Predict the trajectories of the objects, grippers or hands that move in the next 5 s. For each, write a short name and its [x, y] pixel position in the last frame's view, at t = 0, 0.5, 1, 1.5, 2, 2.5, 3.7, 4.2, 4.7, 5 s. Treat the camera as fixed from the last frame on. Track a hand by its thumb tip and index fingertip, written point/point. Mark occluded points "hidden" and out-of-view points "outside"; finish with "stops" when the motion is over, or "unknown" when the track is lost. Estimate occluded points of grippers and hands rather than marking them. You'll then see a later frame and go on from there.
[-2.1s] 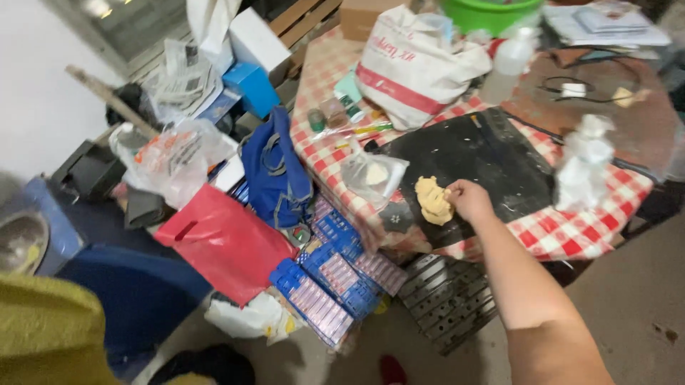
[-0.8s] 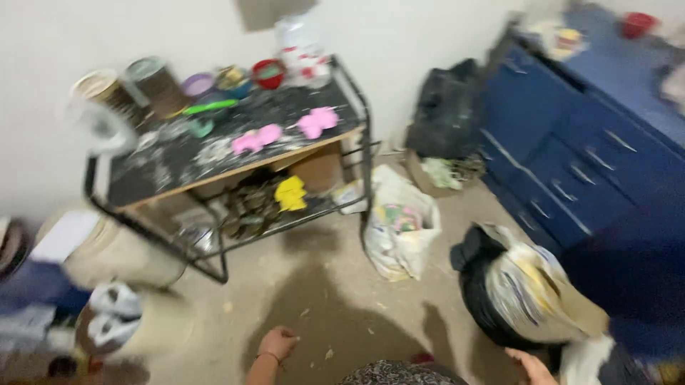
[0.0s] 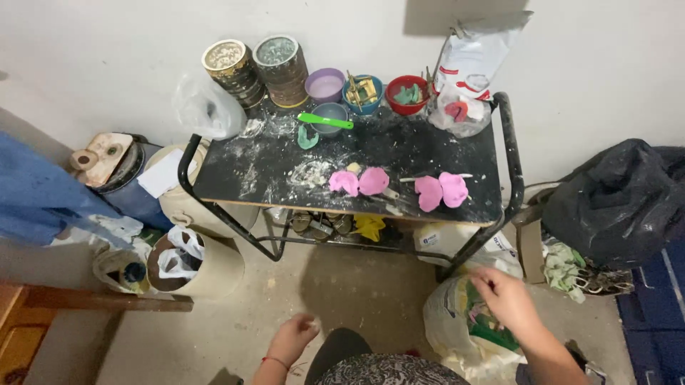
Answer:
metal dental tray with pink impression material: [454, 189] [454, 189] [454, 200] [443, 212] [429, 211] [386, 179] [504, 260] [540, 307] [567, 291] [557, 293]
thin metal scraping knife: [413, 179] [413, 179] [413, 179] [413, 179] [423, 175] hidden [540, 292] [584, 343] [581, 321] [594, 319]
left hand: [317, 327]/[312, 321] [365, 208]/[369, 193] [372, 190]/[387, 179] [381, 193]/[395, 177] [399, 218]/[411, 205] [384, 177]/[396, 170] [521, 250]/[523, 255] [564, 302]/[568, 307] [588, 281]/[600, 297] [603, 284]/[584, 319]
right hand: [476, 282]/[470, 274] [427, 232]/[434, 182] [465, 199]/[464, 186] [451, 208]/[456, 211] [422, 197]/[438, 197] [402, 170]/[400, 175] [545, 309]/[547, 319] [579, 348]/[588, 376] [572, 327]/[559, 337] [588, 326]/[586, 340]

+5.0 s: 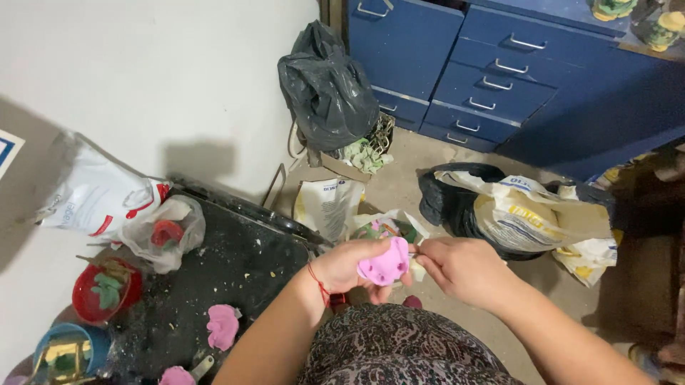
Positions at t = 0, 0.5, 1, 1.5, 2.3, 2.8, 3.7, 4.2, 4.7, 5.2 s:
metal dental tray with pink impression material: [384, 262] [392, 252] [395, 249] [361, 247] [371, 244] [385, 251] [376, 248] [348, 232] [365, 238] [373, 246]
thin metal scraping knife: [414, 253] [406, 249] [410, 239] [414, 230] [399, 225] [404, 226] [398, 248] [400, 234] [402, 221] [389, 232]
left hand: [388, 238]/[413, 264] [384, 243]/[405, 228] [383, 254]/[395, 230] [354, 232]/[361, 221] [363, 223]/[388, 232] [390, 219]/[396, 251] [366, 223]/[390, 236] [333, 208]/[357, 209] [355, 207]/[373, 225] [373, 218]/[380, 239]
right hand: [418, 259]/[428, 262] [393, 258]/[421, 268] [392, 253]/[402, 274] [405, 239]/[422, 246] [412, 231]/[414, 231] [413, 219]/[426, 221] [390, 261]/[410, 263] [390, 263]/[414, 264] [408, 234]/[409, 223] [400, 251]/[396, 254]

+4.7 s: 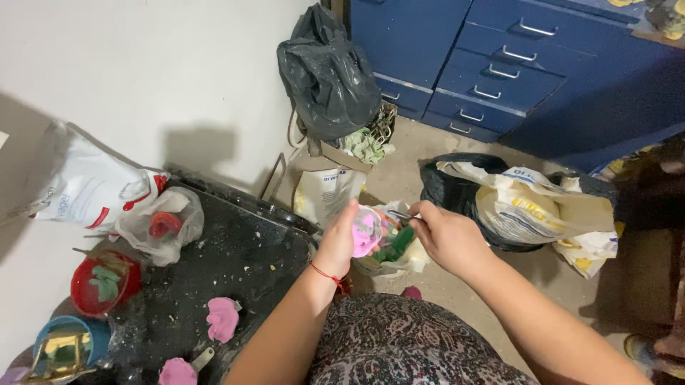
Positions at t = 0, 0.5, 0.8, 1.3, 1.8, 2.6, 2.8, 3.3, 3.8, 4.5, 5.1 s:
metal dental tray with pink impression material: [366, 231] [375, 239] [375, 235] [377, 235] [379, 229] [377, 233] [378, 231] [384, 218] [387, 225] [390, 227] [381, 219]
thin metal scraping knife: [405, 215] [392, 225] [389, 219] [391, 219] [394, 216] [396, 221] [398, 221] [398, 214] [397, 226] [400, 233] [398, 224]
left hand: [356, 199]/[375, 218] [375, 211]/[381, 232] [375, 205]/[381, 230] [380, 203]/[384, 231] [378, 199]/[383, 225] [379, 198]/[385, 225] [380, 200]/[387, 229] [376, 194]/[395, 202] [374, 202]/[392, 207] [386, 196]/[401, 215] [360, 201]/[391, 201]
right hand: [410, 228]/[411, 217] [401, 245]/[397, 247] [399, 238]/[395, 238] [402, 233]/[396, 233] [402, 229]/[398, 228] [404, 231]/[402, 233] [406, 233]/[403, 233] [409, 227]/[413, 228] [405, 243]/[408, 243] [407, 245]/[416, 246] [382, 236]/[405, 248]

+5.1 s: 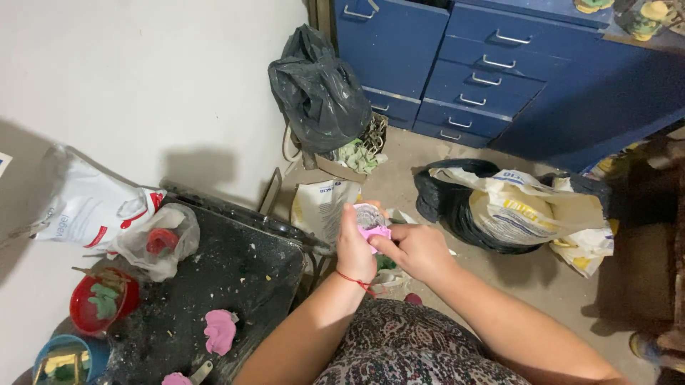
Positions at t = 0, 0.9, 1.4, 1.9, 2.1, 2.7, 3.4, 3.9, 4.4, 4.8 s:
metal dental tray with pink impression material: [370, 222] [369, 214] [364, 211] [367, 209] [366, 206] [386, 233] [382, 235] [378, 235] [373, 216] [371, 220]
thin metal scraping knife: [388, 227] [384, 215] [382, 223] [382, 221] [381, 223] [394, 204] [394, 215] [398, 220] [393, 213] [390, 208]
left hand: [349, 206]/[380, 205] [358, 199]/[374, 193] [351, 195]/[371, 190] [356, 193]/[378, 191] [349, 190]/[374, 187] [388, 215]/[398, 203] [378, 215]/[383, 215] [373, 221]/[380, 220] [361, 208]/[370, 197] [357, 207]/[363, 201]
right hand: [372, 240]/[395, 250] [390, 227]/[390, 219] [386, 238]/[394, 238] [390, 234]/[395, 233] [388, 232]/[391, 232] [395, 214]/[402, 212] [393, 250]/[418, 212] [390, 245]/[412, 233] [377, 237]/[392, 248] [380, 233]/[402, 221]

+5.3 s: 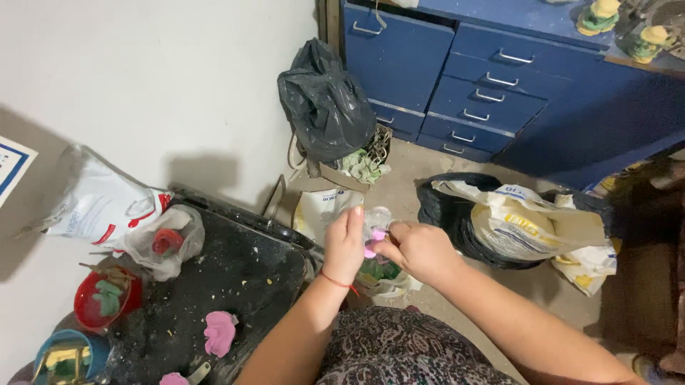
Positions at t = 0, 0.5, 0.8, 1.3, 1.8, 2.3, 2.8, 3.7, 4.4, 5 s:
metal dental tray with pink impression material: [376, 228] [376, 219] [373, 216] [362, 214] [372, 216] [372, 217] [376, 219] [374, 214] [372, 207] [378, 207]
thin metal scraping knife: hidden hidden hidden hidden [386, 222] [386, 220] [380, 214] [387, 207] [397, 208] [398, 212]
left hand: [356, 209]/[364, 226] [355, 203]/[369, 206] [352, 199]/[366, 203] [345, 196]/[355, 205] [355, 195]/[361, 210] [355, 197]/[362, 212] [358, 197]/[377, 200] [355, 195]/[371, 194] [354, 189]/[367, 190] [378, 199]/[373, 189]
right hand: [374, 250]/[399, 243] [375, 240]/[396, 244] [373, 235]/[390, 247] [382, 237]/[403, 238] [368, 248]/[397, 232] [378, 236]/[396, 223] [388, 226]/[388, 222] [389, 225]/[388, 220] [400, 215]/[401, 210] [385, 242]/[415, 218]

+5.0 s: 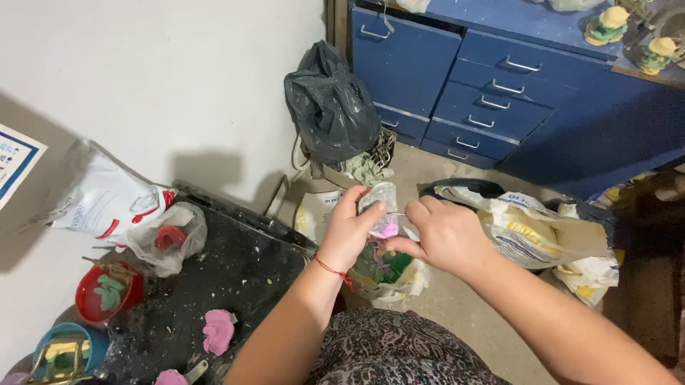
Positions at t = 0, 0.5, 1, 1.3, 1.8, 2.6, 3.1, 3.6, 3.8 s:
metal dental tray with pink impression material: [380, 210] [381, 213] [371, 211] [357, 205] [367, 220] [370, 218] [390, 229] [346, 286] [299, 331]
thin metal scraping knife: [400, 215] [396, 228] [397, 223] [397, 219] [398, 214] [399, 216] [406, 225] [407, 246] [407, 252]
left hand: [380, 202]/[376, 192] [374, 203]/[376, 201] [358, 204]/[356, 199] [346, 199]/[348, 193] [364, 210]/[362, 203] [367, 209]/[372, 201] [395, 221]/[408, 211] [357, 277]/[353, 284] [295, 335]/[294, 324]
right hand: [387, 245]/[416, 222] [383, 247]/[407, 237] [370, 238]/[389, 252] [382, 230]/[397, 244] [408, 226]/[408, 211] [406, 236]/[399, 233] [420, 231]/[415, 229] [411, 248]/[440, 250] [404, 266]/[418, 258]

